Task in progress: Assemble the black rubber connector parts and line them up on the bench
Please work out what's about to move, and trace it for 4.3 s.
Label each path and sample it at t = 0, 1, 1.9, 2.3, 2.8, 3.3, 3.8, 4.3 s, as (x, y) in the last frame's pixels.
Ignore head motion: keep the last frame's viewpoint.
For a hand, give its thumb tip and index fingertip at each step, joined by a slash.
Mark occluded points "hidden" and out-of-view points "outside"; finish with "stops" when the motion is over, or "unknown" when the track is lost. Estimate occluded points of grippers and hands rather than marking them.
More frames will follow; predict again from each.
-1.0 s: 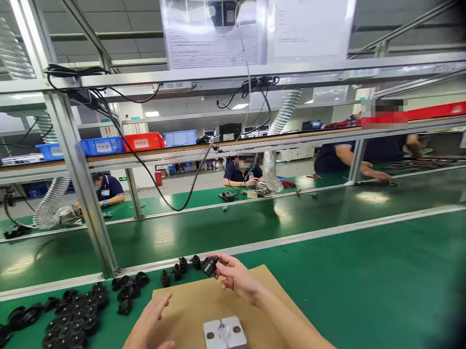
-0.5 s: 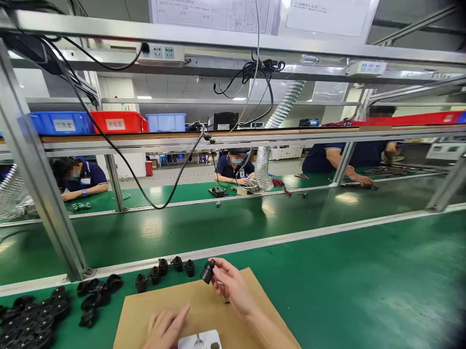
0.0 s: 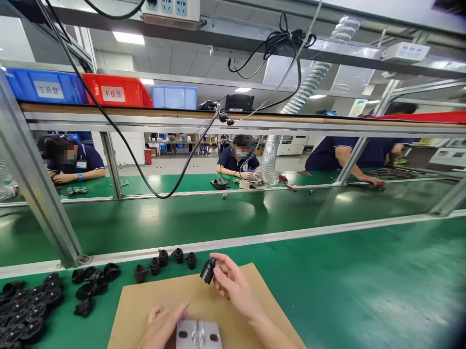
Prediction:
black rubber connector: (208, 270) (190, 306) (190, 306) (190, 307) (188, 311) (188, 311) hidden hidden
slotted aluminum fixture base: (199, 336) (192, 327) (192, 326) (193, 327) (192, 316) (191, 319) (187, 314) (190, 319)
small square metal press block: hidden (230, 285) (230, 285) (230, 285) (225, 292) (200, 293) (190, 305) (188, 309)
left hand: (185, 346)/(188, 300) (172, 323)/(178, 289) (173, 320)/(179, 288) (172, 323)/(178, 289) (170, 323)/(180, 290) (171, 326)/(179, 290) (172, 329)/(179, 289) (172, 331)/(177, 282)
right hand: (214, 264)/(209, 257) (195, 305)/(188, 291) (193, 317)/(186, 295) (197, 317)/(187, 286) (234, 313)/(220, 281) (204, 308)/(198, 285) (198, 326)/(183, 291) (199, 339)/(180, 290)

